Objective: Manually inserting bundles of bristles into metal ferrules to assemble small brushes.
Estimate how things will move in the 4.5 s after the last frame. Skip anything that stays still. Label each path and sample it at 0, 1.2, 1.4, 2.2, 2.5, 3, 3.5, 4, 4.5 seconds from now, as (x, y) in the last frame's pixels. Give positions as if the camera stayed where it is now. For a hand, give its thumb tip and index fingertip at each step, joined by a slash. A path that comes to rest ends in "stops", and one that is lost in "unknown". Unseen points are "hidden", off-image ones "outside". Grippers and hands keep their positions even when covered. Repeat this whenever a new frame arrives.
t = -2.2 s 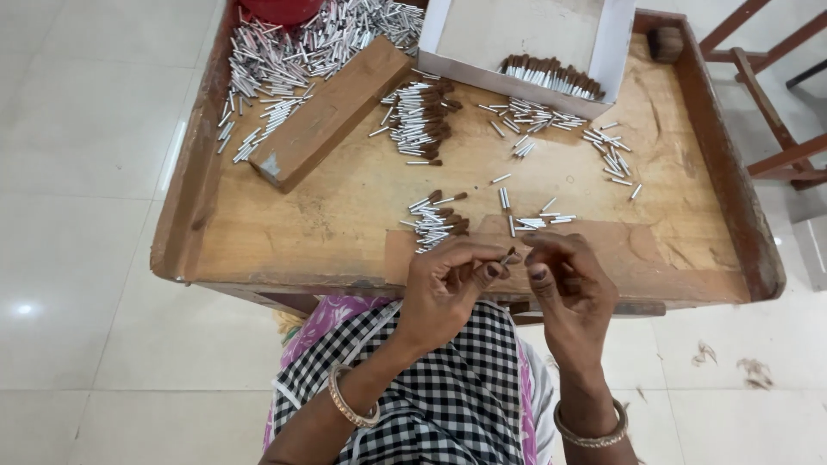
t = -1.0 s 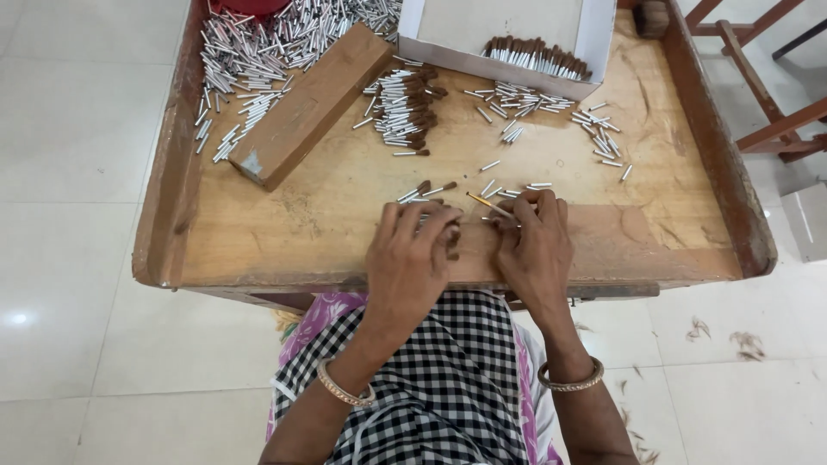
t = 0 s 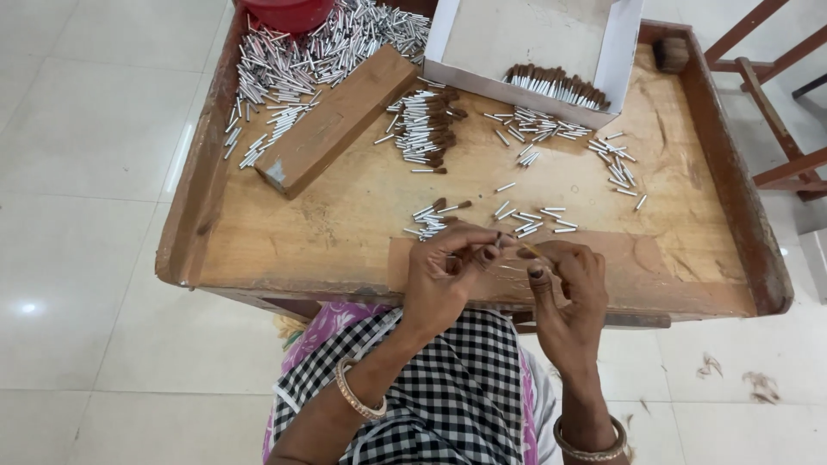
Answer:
thin yellow-tipped stick tool: (532, 251) (534, 242) (536, 276) (519, 265) (587, 307) (551, 249) (525, 206) (538, 261) (519, 267)
silver ferrule with bristles: (527, 231) (528, 256) (521, 256) (488, 253) (508, 285) (497, 278) hidden hidden hidden
silver ferrule with bristles: hidden hidden hidden hidden hidden hidden (521, 221) (485, 241) (490, 252)
left hand: (491, 248)/(499, 235) (473, 261)/(485, 239) (500, 278)/(515, 259) (485, 262)/(488, 249) (499, 291)/(511, 280) (493, 285)/(504, 281) (484, 253)/(494, 233) (495, 248)/(494, 242) (489, 254)/(492, 246)
right hand: (533, 262)/(531, 250) (556, 266)/(550, 249) (550, 276)/(537, 258) (530, 278)/(522, 266) (521, 279)/(519, 278) (507, 287)/(516, 290) (546, 227)/(540, 214) (547, 269)/(546, 253) (537, 275)/(528, 264)

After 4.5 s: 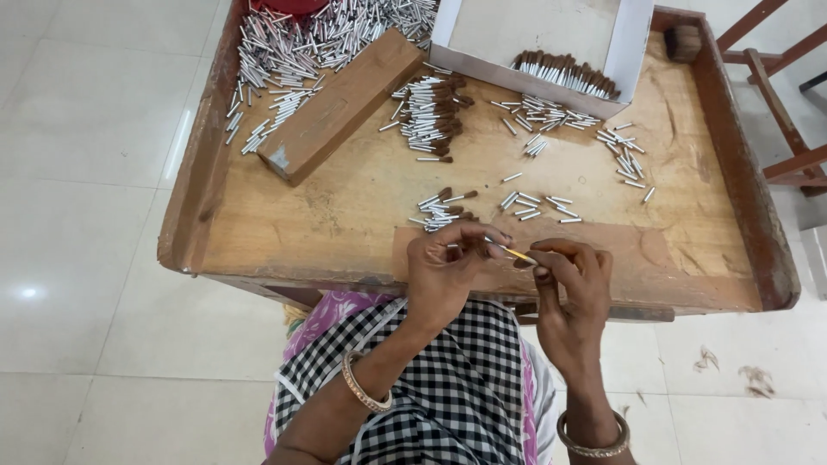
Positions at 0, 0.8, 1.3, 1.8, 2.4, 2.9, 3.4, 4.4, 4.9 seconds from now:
thin yellow-tipped stick tool: (525, 258) (526, 222) (527, 202) (538, 254) hidden hidden (514, 232) (531, 256) (583, 288)
silver ferrule with bristles: (495, 243) (506, 258) (462, 257) hidden hidden hidden hidden hidden hidden
silver ferrule with bristles: hidden hidden (523, 220) (485, 232) (513, 251) (504, 250) hidden hidden hidden
silver ferrule with bristles: hidden hidden hidden (489, 262) hidden hidden (499, 245) (494, 244) (506, 268)
left hand: (494, 244)/(498, 236) (506, 268)/(514, 267) (455, 234)/(468, 214) (491, 239)/(493, 229) (507, 260)/(515, 246) (503, 265)/(509, 259) (450, 236)/(463, 210) (486, 257)/(492, 244) (496, 279)/(506, 267)
right hand: (543, 266)/(534, 255) (516, 279)/(517, 260) (555, 226)/(544, 207) (553, 259)/(545, 252) (540, 258)/(539, 245) (532, 267)/(519, 251) (524, 254)/(518, 239) (533, 264)/(528, 256) (521, 265)/(517, 266)

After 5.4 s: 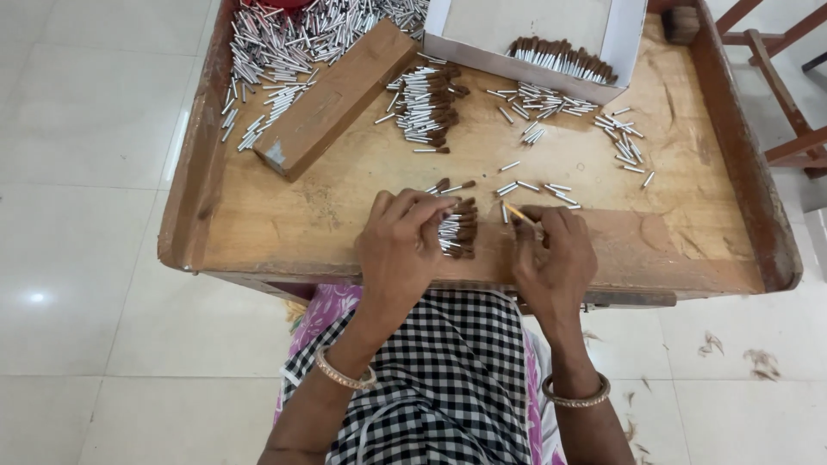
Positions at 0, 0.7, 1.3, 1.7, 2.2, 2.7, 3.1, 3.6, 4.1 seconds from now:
thin yellow-tipped stick tool: (522, 216) (519, 235) (515, 254) (513, 245) (576, 272) (513, 196) (510, 210) (526, 247) (524, 260)
silver ferrule with bristles: (504, 213) (498, 248) (469, 232) (479, 232) (500, 254) (463, 206) hidden hidden hidden
silver ferrule with bristles: hidden hidden hidden hidden hidden hidden hidden (482, 227) (490, 244)
left hand: (438, 216)/(451, 203) (493, 243)/(493, 238) (477, 239)/(475, 233) (479, 243)/(480, 231) (494, 268)/(503, 253) (442, 215)/(458, 199) (480, 230)/(488, 216) (494, 235)/(492, 229) (504, 247)/(503, 242)
right hand: (528, 226)/(522, 218) (523, 250)/(531, 232) (542, 266)/(527, 252) (526, 251)/(518, 249) (523, 254)/(519, 251) (524, 206)/(516, 193) (529, 223)/(520, 209) (550, 255)/(536, 244) (536, 265)/(529, 252)

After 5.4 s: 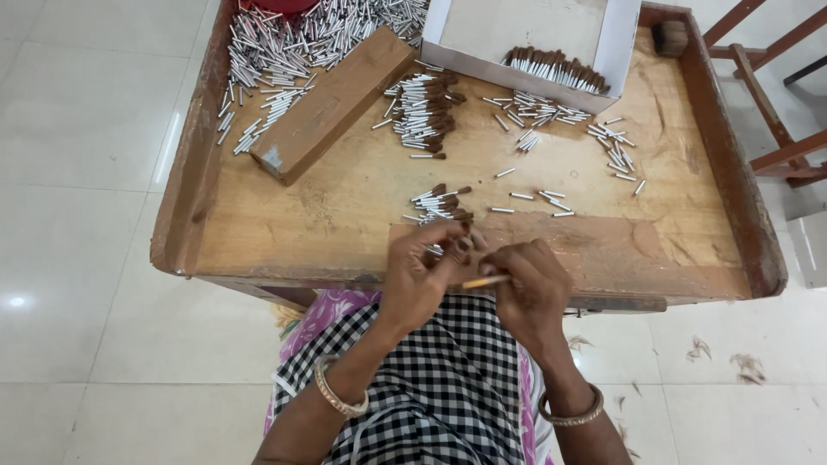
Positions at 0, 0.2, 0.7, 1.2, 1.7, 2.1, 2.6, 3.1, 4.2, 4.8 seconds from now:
thin yellow-tipped stick tool: (488, 280) (503, 198) (526, 247) (516, 265) (555, 269) (590, 274) (519, 291) (543, 262) (532, 265) (544, 255)
silver ferrule with bristles: (464, 238) (455, 196) hidden hidden hidden hidden hidden hidden hidden hidden
silver ferrule with bristles: (501, 209) (500, 213) (475, 234) (479, 248) (508, 260) (512, 263) (491, 246) (500, 245) (493, 244) (489, 244)
left hand: (465, 251)/(479, 237) (424, 216)/(440, 196) (486, 243)/(487, 240) (493, 249)/(491, 246) (495, 268)/(502, 254) (492, 274)/(513, 259) (493, 263)/(503, 254) (494, 263)/(496, 238) (489, 263)/(489, 237) (486, 265)/(483, 240)
right hand: (501, 258)/(498, 259) (520, 216)/(517, 201) (536, 259)/(532, 243) (530, 271)/(519, 259) (528, 260)/(523, 250) (536, 260)/(525, 259) (506, 268)/(509, 273) (559, 265)/(541, 251) (551, 258)/(540, 255) (559, 259)/(544, 253)

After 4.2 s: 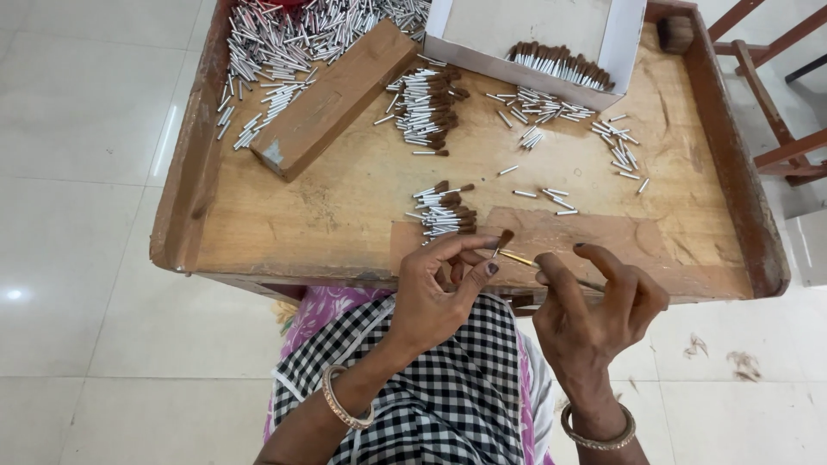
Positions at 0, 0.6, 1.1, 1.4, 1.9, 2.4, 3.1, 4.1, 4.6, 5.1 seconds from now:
thin yellow-tipped stick tool: (538, 266) (550, 256) (546, 244) (574, 264) (577, 208) (558, 230) (529, 264) (553, 228) (564, 211) (546, 233)
silver ferrule with bristles: (500, 247) (497, 247) (498, 247) (508, 259) (467, 191) hidden hidden hidden hidden hidden
silver ferrule with bristles: (566, 213) (566, 213) (566, 213) (566, 213) (569, 215) (543, 250) (492, 247) (492, 242) (465, 204) hidden
silver ferrule with bristles: hidden hidden hidden hidden hidden (558, 208) (558, 208) (558, 208) (527, 222) (497, 236)
left hand: (495, 265)/(495, 238) (492, 267)/(489, 241) (492, 268)/(492, 246) (498, 274)/(503, 266) (449, 217)/(459, 198) (517, 243)/(530, 236) (504, 250)/(503, 248) (494, 259)/(504, 250) (443, 222)/(461, 204) (510, 248)/(512, 238)
right hand: (557, 260)/(547, 257) (565, 260)/(551, 254) (561, 252)/(559, 243) (518, 265)/(509, 255) (587, 227)/(588, 208) (546, 251)/(549, 239) (551, 273)/(537, 260) (527, 261)/(520, 240) (564, 226)/(567, 216) (555, 249)/(551, 235)

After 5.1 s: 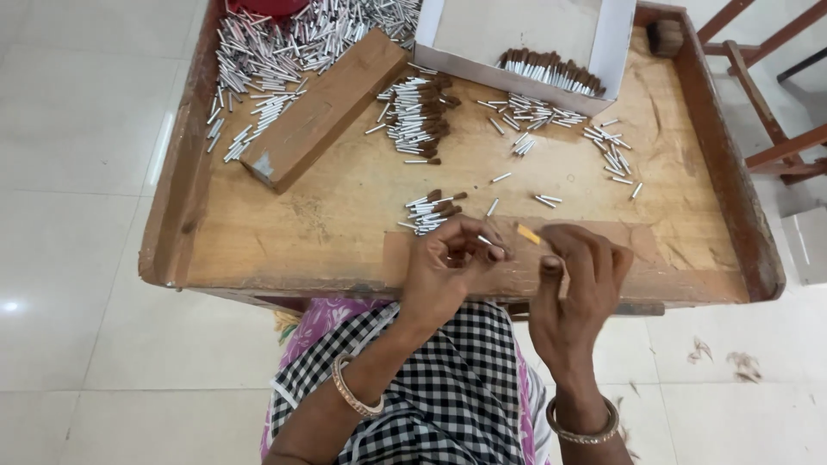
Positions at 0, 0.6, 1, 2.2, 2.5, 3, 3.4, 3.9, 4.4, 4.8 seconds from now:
thin yellow-tipped stick tool: (535, 238) (503, 257) (584, 295) (518, 222) (522, 239) (513, 268) (578, 282) (557, 231) (542, 195) (516, 195)
silver ferrule with bristles: (487, 242) (473, 237) (503, 272) hidden hidden hidden hidden hidden hidden hidden
silver ferrule with bristles: (492, 207) (492, 207) (492, 207) (502, 237) (473, 248) (469, 253) (503, 264) (492, 255) hidden hidden
silver ferrule with bristles: (545, 201) (545, 201) (545, 201) (545, 201) (545, 201) (545, 201) (545, 201) (545, 201) (541, 200) (516, 208)
left hand: (500, 253)/(501, 243) (476, 246)/(481, 237) (495, 282)/(506, 270) (459, 238)/(466, 220) (486, 258)/(489, 249) (485, 258)/(481, 252) (492, 271)/(498, 258) (496, 272)/(496, 267) (449, 229)/(457, 213) (493, 235)/(499, 224)
right hand: (544, 253)/(539, 240) (521, 262)/(515, 249) (519, 268)/(515, 265) (521, 236)/(514, 230) (535, 258)/(529, 243) (531, 276)/(516, 263) (523, 263)/(521, 249) (521, 272)/(509, 257) (559, 217)/(559, 203) (549, 220)/(535, 200)

